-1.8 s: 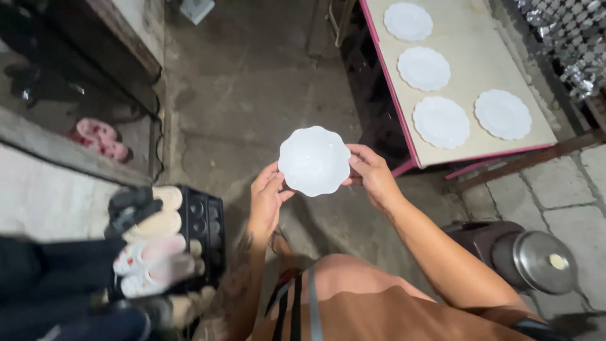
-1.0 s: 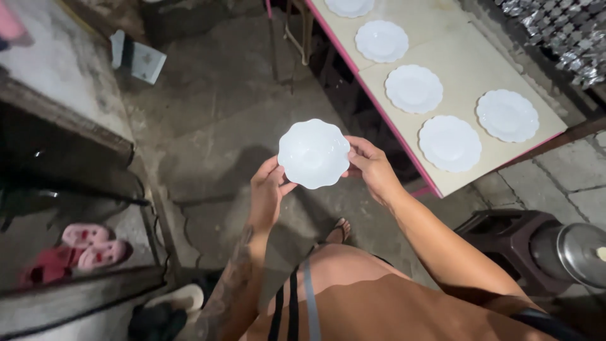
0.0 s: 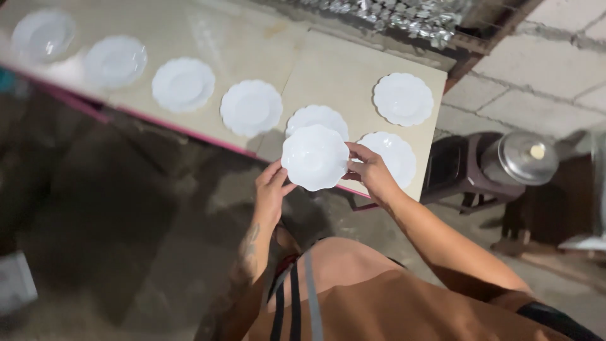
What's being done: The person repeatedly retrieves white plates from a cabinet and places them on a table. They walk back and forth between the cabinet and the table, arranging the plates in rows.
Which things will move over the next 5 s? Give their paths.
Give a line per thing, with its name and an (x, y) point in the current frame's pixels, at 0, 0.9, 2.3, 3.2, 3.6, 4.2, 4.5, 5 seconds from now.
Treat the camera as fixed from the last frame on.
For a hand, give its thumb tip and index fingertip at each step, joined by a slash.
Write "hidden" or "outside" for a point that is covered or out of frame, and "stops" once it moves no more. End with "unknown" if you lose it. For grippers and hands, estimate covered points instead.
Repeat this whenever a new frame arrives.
small white scalloped bowl: (315, 157) (351, 84) (363, 67) stops
left hand: (283, 169)/(287, 159) (329, 81)/(334, 79) (318, 91)/(320, 85) (267, 100)/(266, 89) (230, 107)/(226, 94) (251, 103)/(249, 83) (312, 122)/(320, 105) (411, 241)/(434, 229)
right hand: (350, 163)/(340, 147) (372, 95)/(376, 86) (367, 101)/(371, 97) (314, 105)/(314, 98) (280, 116)/(285, 106) (297, 111)/(306, 103) (346, 139)/(360, 135) (424, 286)/(446, 290)

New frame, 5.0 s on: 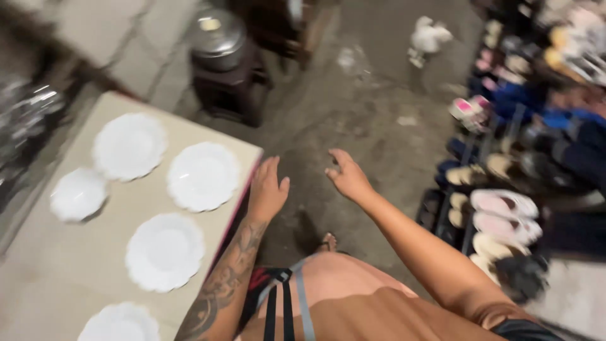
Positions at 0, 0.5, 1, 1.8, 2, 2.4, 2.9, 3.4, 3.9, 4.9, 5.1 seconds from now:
left hand: (286, 178)/(275, 156) (394, 124)/(394, 94) (411, 34)/(413, 4) outside outside outside outside outside outside outside outside
right hand: (328, 170)/(331, 151) (427, 131)/(440, 112) (454, 35)/(470, 19) outside outside outside outside outside outside outside outside

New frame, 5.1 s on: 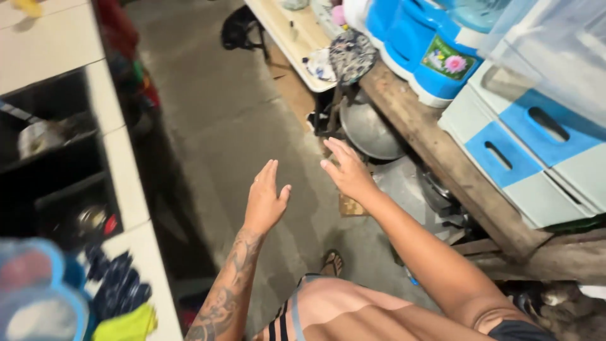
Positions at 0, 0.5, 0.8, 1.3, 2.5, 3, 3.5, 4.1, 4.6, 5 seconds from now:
small white scalloped bowl: hidden hidden hidden hidden outside outside outside outside outside (438, 181)
left hand: (289, 188)/(275, 161) (348, 124)/(346, 96) (398, 97)/(408, 69) (452, 83)/(474, 44) outside outside outside outside outside (436, 149)/(427, 162)
right hand: (325, 165)/(328, 143) (388, 115)/(399, 99) (450, 99)/(470, 88) (500, 101)/(516, 105) outside outside outside outside outside (452, 206)/(452, 210)

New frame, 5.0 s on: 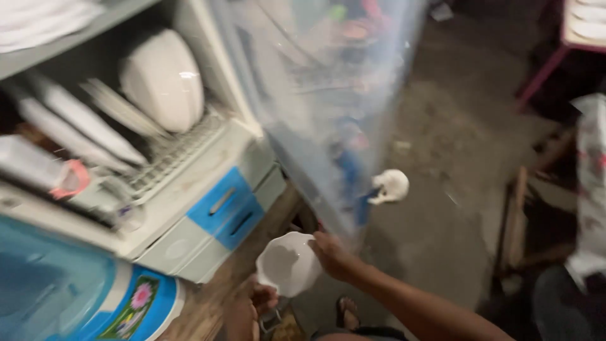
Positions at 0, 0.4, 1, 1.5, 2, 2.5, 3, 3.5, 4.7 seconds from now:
small white scalloped bowl: (289, 264) (369, 245) (504, 172) (538, 109) (534, 60) (554, 27) (543, 4) outside outside
left hand: (248, 277)/(260, 280) (333, 244)/(341, 239) (466, 164)/(478, 168) (505, 104)/(514, 110) (508, 56)/(515, 61) (529, 26)/(534, 32) (520, 6)/(525, 11) outside outside
right hand: (311, 245)/(312, 244) (392, 232)/(394, 245) (544, 180)/(529, 173) (571, 122)/(565, 114) (561, 70)/(555, 68) (577, 33)/(572, 31) (565, 5)/(561, 5) outside outside

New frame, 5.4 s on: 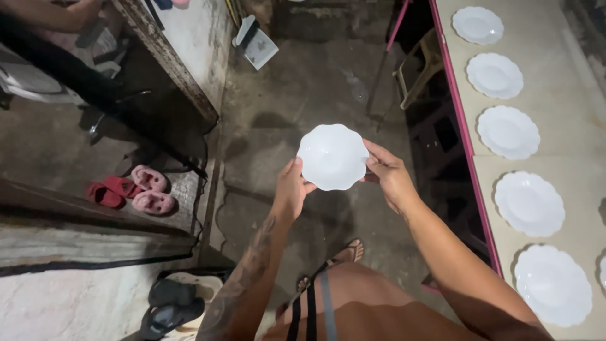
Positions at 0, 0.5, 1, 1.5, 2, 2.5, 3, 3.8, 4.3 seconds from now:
small white scalloped bowl: (332, 157) (393, 122) (478, 128) (524, 132) (570, 161) (591, 178) (593, 183) (589, 188) (593, 192)
left hand: (298, 160)/(310, 156) (361, 119)/(371, 118) (449, 115)/(458, 116) (502, 112)/(511, 122) (555, 139)/(558, 149) (569, 160)/(569, 165) (574, 168)/(573, 172) (566, 175)/(566, 178) (556, 165)/(557, 161)
right hand: (369, 160)/(359, 144) (425, 131)/(418, 117) (500, 156)/(500, 145) (535, 165)/(530, 161) (577, 189)/(569, 190) (598, 201)/(589, 201) (592, 205)/(591, 204) (593, 207)/(596, 210) (597, 201)/outside

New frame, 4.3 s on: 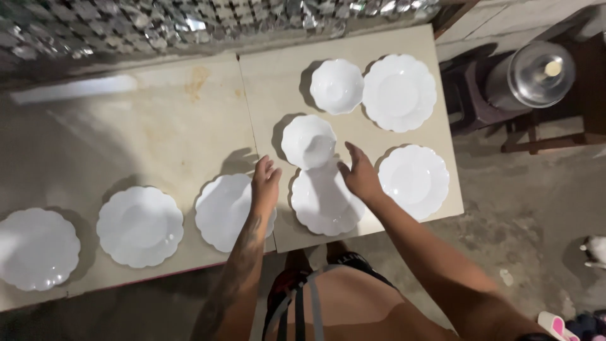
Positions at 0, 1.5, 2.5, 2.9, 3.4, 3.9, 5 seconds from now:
left hand: (280, 167)/(269, 154) (304, 166)/(287, 121) (562, 310)/(599, 289) outside outside outside outside
right hand: (340, 163)/(348, 142) (364, 170)/(384, 132) outside outside outside outside outside

